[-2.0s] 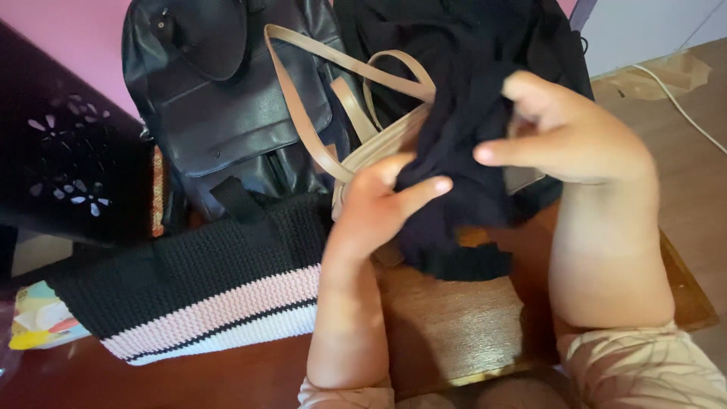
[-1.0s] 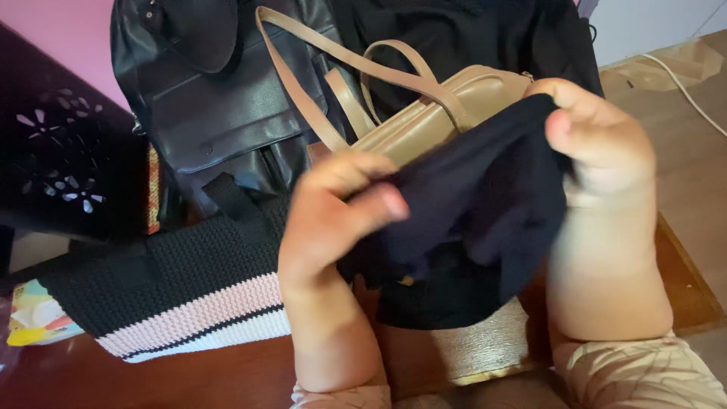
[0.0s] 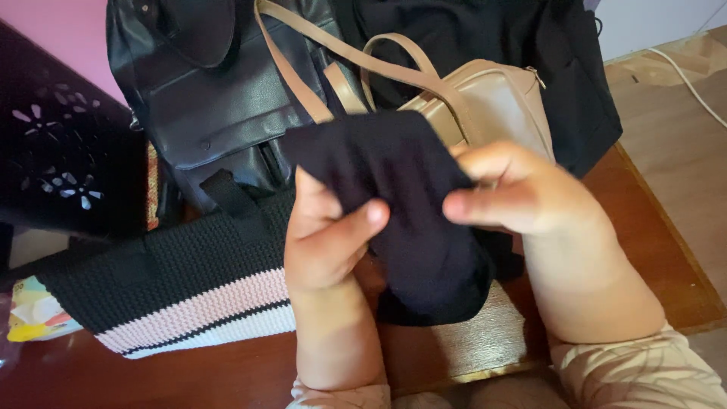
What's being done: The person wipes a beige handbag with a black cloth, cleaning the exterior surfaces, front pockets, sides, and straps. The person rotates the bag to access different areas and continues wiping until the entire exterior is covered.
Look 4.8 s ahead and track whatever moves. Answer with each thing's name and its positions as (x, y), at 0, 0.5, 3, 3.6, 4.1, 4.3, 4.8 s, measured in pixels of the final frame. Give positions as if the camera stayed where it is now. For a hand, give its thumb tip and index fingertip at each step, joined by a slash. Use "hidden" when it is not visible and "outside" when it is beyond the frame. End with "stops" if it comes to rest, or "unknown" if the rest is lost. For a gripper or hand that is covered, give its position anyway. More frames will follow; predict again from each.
black cloth: (409, 204) (458, 196) (441, 152) (465, 197) (441, 242) (464, 178) (402, 215)
left hand: (375, 217)/(331, 137) (369, 187)/(345, 187) (401, 209)/(329, 112) (432, 214)/(385, 130) (403, 202)/(381, 131) (373, 213)/(388, 198) (340, 205)/(421, 163)
right hand: (466, 207)/(425, 202) (603, 75)/(571, 88) (506, 212)/(581, 22) (510, 132)/(530, 104) (450, 227)/(428, 206) (490, 151)/(465, 129) (404, 279)/(380, 183)

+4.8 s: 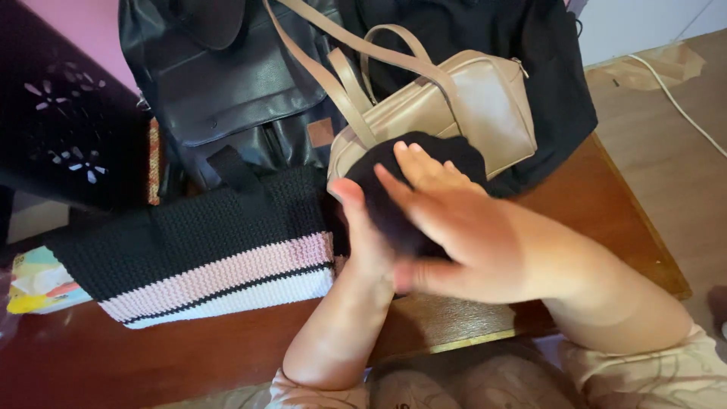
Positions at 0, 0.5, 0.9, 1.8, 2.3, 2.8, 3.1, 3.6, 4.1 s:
black cloth: (403, 193) (402, 188) (462, 166) (445, 207) (451, 204) (511, 185) (507, 117) (386, 205) (449, 166)
beige handbag: (443, 114) (443, 114) (443, 114) (443, 114) (443, 114) (443, 114) (421, 150) (436, 137) (411, 141)
left hand: (343, 183)/(423, 145) (330, 176)/(382, 133) (369, 160)/(402, 150) (422, 236)/(427, 182) (408, 213)/(432, 172) (424, 166)/(386, 133) (389, 159)/(339, 130) (381, 145)/(350, 129) (377, 147)/(348, 132)
right hand: (403, 253)/(383, 160) (429, 255)/(415, 189) (487, 227)/(454, 173) (501, 177)/(461, 176) (465, 172)/(450, 174) (511, 153)/(513, 169) (495, 131)/(548, 94) (400, 244)/(389, 202) (467, 184)/(467, 129)

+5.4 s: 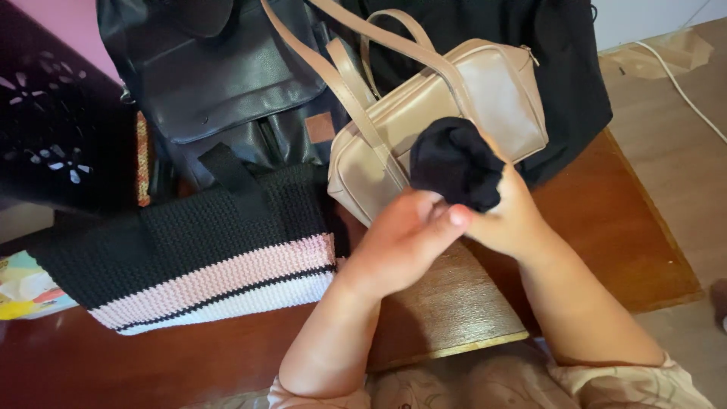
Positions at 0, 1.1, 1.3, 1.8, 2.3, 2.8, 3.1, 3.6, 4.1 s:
black cloth: (457, 165) (503, 113) (394, 190) (413, 146) (484, 89) (489, 148) (517, 120) (543, 129) (555, 246)
beige handbag: (432, 114) (432, 136) (443, 128) (435, 116) (427, 139) (429, 151) (422, 148) (423, 145) (445, 166)
left hand: (464, 207)/(439, 220) (381, 131)/(352, 124) (380, 130)/(350, 124) (380, 134)/(353, 128) (378, 132)/(352, 127) (369, 135)/(347, 126) (365, 137)/(339, 129) (359, 136)/(335, 126) (379, 148)/(358, 135)
right hand: (450, 219)/(467, 128) (494, 144)/(500, 84) (421, 207)/(406, 187) (445, 171)/(427, 135) (488, 116)/(491, 50) (499, 170)/(480, 128) (540, 164)/(537, 103) (565, 154)/(551, 100) (564, 246)/(552, 206)

